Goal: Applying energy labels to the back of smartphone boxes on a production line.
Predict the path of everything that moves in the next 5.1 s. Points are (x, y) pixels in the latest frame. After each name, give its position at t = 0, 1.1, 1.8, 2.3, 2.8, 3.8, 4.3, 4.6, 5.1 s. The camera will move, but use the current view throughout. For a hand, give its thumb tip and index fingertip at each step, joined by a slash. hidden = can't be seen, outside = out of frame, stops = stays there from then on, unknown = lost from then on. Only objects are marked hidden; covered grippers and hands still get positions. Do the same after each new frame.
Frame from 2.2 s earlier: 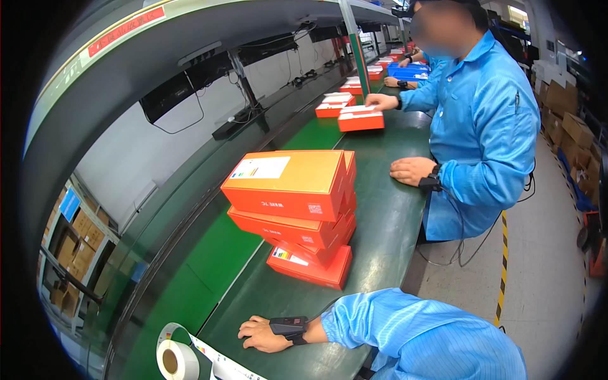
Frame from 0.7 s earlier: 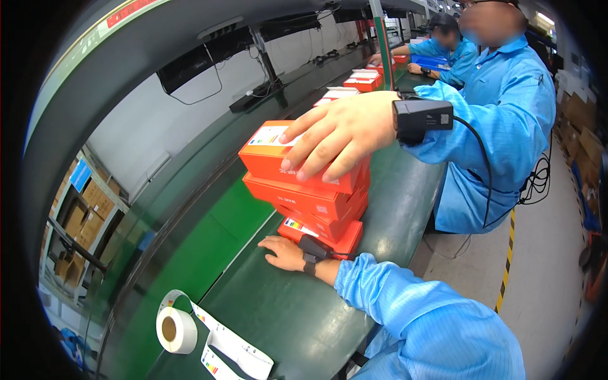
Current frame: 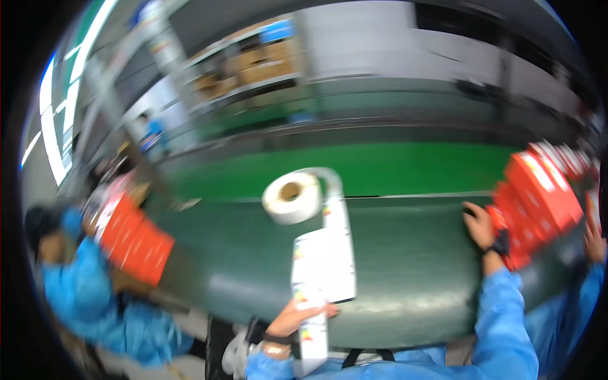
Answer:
roll of energy labels with unrolled strip: (313, 271) (308, 276) (314, 279) (310, 276) (166, 242) (227, 309) (299, 335) (307, 338) (293, 309)
orange smartphone box: hidden hidden (187, 280) (187, 280) (187, 280) (252, 247) (370, 257) (371, 260) (367, 262)
orange smartphone box: hidden hidden (121, 258) (121, 258) (165, 270) (266, 262) (369, 303) (375, 303) (378, 303)
energy label sticker: hidden hidden hidden hidden hidden hidden (361, 359) (370, 361) (310, 315)
left hand: (320, 309)/(327, 303) (320, 308)/(328, 300) (324, 303)/(333, 298) (325, 300)/(332, 295) (172, 261)/(166, 258) (255, 313)/(253, 290) (363, 356)/(368, 341) (371, 357)/(375, 342) (334, 339)/(339, 319)

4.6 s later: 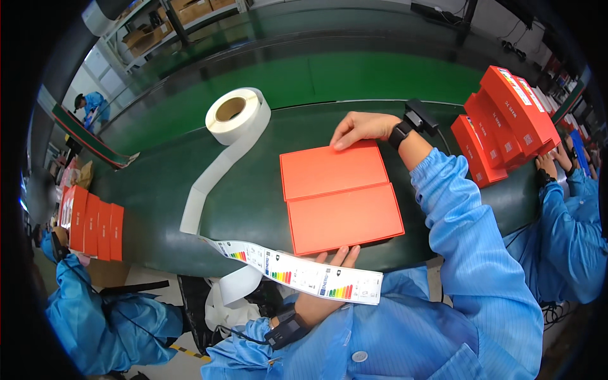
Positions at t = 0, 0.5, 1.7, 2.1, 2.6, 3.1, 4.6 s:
roll of energy labels with unrolled strip: (280, 269) (254, 234) (231, 239) (233, 215) (251, 209) (254, 219) (255, 217)
energy label sticker: (351, 285) (275, 239) (298, 273) (331, 251) (330, 167) (316, 177) (312, 185)
energy label sticker: hidden hidden (255, 240) (246, 210) (265, 228) (282, 245) (280, 243)
left hand: (352, 280)/(352, 263) (306, 263)/(307, 238) (271, 243)/(284, 229) (263, 215)/(281, 209) (290, 232)/(291, 208) (305, 242)/(308, 229) (304, 240)/(308, 223)
right hand: (338, 144)/(334, 147) (333, 156)/(319, 145) (302, 261)/(284, 243) (316, 255)/(308, 246) (316, 158)/(281, 128) (304, 170)/(270, 138) (318, 172)/(279, 151)

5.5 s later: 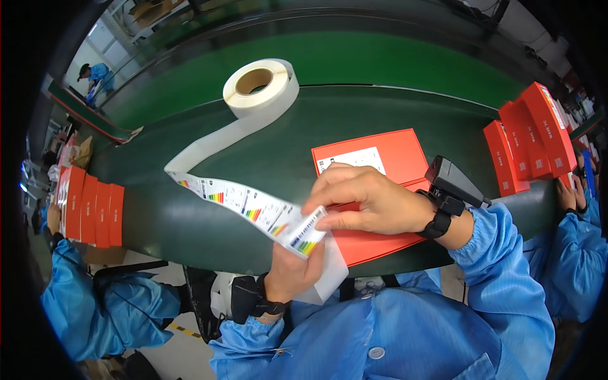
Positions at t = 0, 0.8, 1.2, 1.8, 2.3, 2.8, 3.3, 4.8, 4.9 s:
roll of energy labels with unrolled strip: (261, 211) (237, 224) (277, 223) (280, 220) (280, 218) (278, 218) (276, 219) (273, 211) (272, 211)
orange smartphone box: (371, 161) (371, 161) (371, 161) (371, 161) (371, 161) (371, 161) (371, 161) (452, 157) (461, 154)
orange smartphone box: (382, 226) (382, 226) (382, 226) (382, 226) (382, 226) (382, 226) (382, 226) (415, 191) (423, 181)
energy label sticker: (350, 163) (350, 163) (350, 163) (350, 163) (350, 163) (350, 163) (350, 163) (451, 142) (461, 139)
energy label sticker: (304, 234) (408, 230) (367, 233) (368, 235) (367, 233) (350, 241) (360, 230) (405, 169) (414, 159)
energy label sticker: hidden (247, 234) (295, 265) (299, 265) (298, 264) (296, 263) (294, 267) hidden hidden
left hand: (323, 241)/(326, 223) (264, 235)/(280, 230) (320, 287)/(328, 263) (325, 285)/(335, 262) (325, 284)/(331, 260) (324, 283)/(332, 273) (319, 285)/(323, 263) (306, 224)/(303, 205) (304, 225)/(302, 206)
right hand: (323, 229)/(309, 215) (408, 219)/(389, 186) (358, 222)/(313, 196) (367, 224)/(315, 199) (364, 223)/(313, 200) (355, 225)/(308, 205) (371, 282)/(359, 231) (415, 240)/(429, 181) (418, 230)/(435, 174)

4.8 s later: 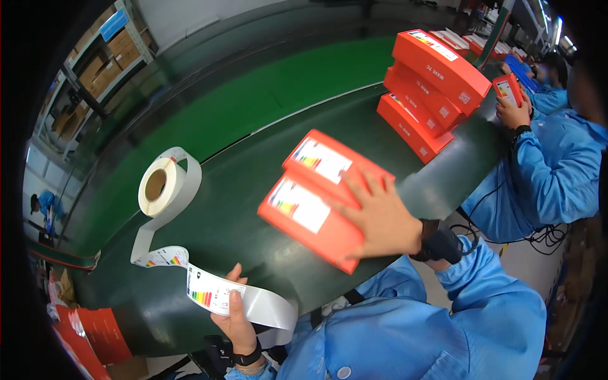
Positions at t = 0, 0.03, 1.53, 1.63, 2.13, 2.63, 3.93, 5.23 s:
roll of energy labels with unrolled strip: (207, 290) (207, 290) (125, 329) (126, 344) (147, 350) (129, 331) (121, 325) hidden
orange smartphone box: (337, 169) (346, 159) (399, 130) stops
orange smartphone box: (313, 220) (319, 207) (357, 145) stops
orange smartphone box: hidden hidden (164, 333) (165, 334) (176, 331) (174, 356) (252, 350) outside
energy label sticker: (321, 160) (331, 150) (386, 117) stops
energy label sticker: (298, 203) (303, 190) (348, 125) stops
left hand: (235, 291)/(231, 274) (234, 292)/(231, 275) (142, 342)/(141, 331) (142, 356)/(139, 345) (150, 366)/(147, 355) (124, 331)/(127, 328) (126, 325)/(134, 329) unknown
right hand: (345, 259)/(330, 200) (344, 248)/(334, 190) (191, 298)/(179, 289) (169, 299)/(159, 289) (146, 311)/(144, 291) (190, 332)/(187, 325) (258, 359)/(248, 345) (230, 371)/(212, 368)

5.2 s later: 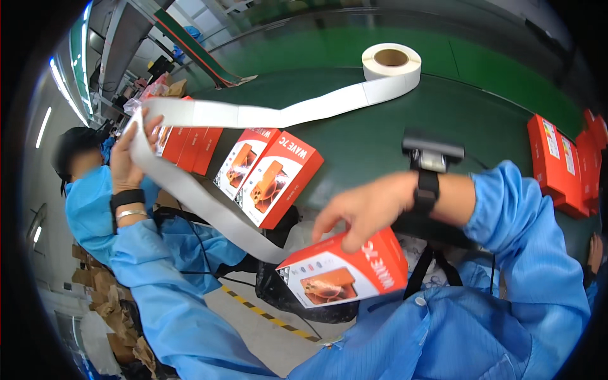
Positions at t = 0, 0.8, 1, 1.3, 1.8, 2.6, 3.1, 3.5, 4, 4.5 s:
roll of energy labels with unrolled strip: (147, 119) (231, 144) (232, 144) (223, 138) (359, 213) (381, 164) (404, 109) (391, 153) (396, 111) (426, 138)
orange smartphone box: (342, 271) (322, 192) (324, 197) (336, 202) (464, 100) (476, 111) (476, 111) (476, 111) (473, 111) (467, 114)
orange smartphone box: (277, 179) (277, 179) (282, 176) (291, 169) (456, 131) (474, 152) (472, 159) (474, 163) (471, 156) (477, 152)
orange smartphone box: (244, 161) (256, 149) (255, 151) (255, 137) (445, 184) (483, 206) (469, 221) (465, 225) (463, 214) (473, 213)
energy label sticker: hidden hidden hidden hidden hidden hidden hidden (407, 162) (410, 112) (443, 154)
left hand: (134, 123)/(152, 109) (236, 156)/(239, 160) (237, 153)/(241, 157) (228, 148)/(235, 145) (390, 245)/(394, 218) (410, 187)/(409, 158) (428, 131)/(428, 122) (419, 170)/(414, 157) (419, 128)/(419, 118) (445, 178)/(447, 167)
right hand: (347, 250)/(316, 236) (351, 233)/(349, 225) (357, 225)/(349, 224) (370, 169)/(347, 200) (499, 98)/(482, 91) (526, 127)/(509, 117) (507, 163)/(505, 142) (506, 194)/(513, 161) (510, 157)/(510, 135) (485, 167)/(482, 121)

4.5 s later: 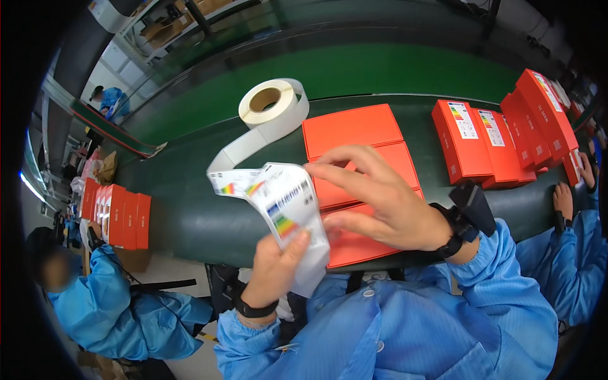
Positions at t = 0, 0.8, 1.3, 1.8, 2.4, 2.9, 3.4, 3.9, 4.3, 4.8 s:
roll of energy labels with unrolled strip: (280, 195) (266, 210) (219, 142) (277, 163) (279, 163) (279, 164) (282, 161) (257, 194) (257, 203) (229, 182)
energy label sticker: (293, 211) (297, 237) (346, 107) (334, 135) (333, 134) (328, 144) (328, 133) stops
energy label sticker: hidden (256, 203) (207, 132) (285, 168) (287, 168) (286, 169) (289, 166) (273, 215) (283, 242) (332, 161)
left hand: (304, 230)/(315, 211) (262, 208)/(292, 194) (222, 151)/(248, 140) (299, 180)/(307, 166) (302, 182)/(309, 167) (302, 184)/(309, 171) (301, 181)/(308, 168) (255, 216)/(282, 189) (255, 215)/(280, 202) (240, 200)/(261, 195)
right hand: (337, 213)/(321, 168) (303, 226)/(291, 208) (338, 96)/(313, 82) (323, 129)/(294, 103) (321, 128)/(292, 102) (326, 140)/(300, 123) (326, 121)/(316, 100) (280, 204)/(278, 197) (292, 224)/(278, 215) (328, 141)/(307, 122)

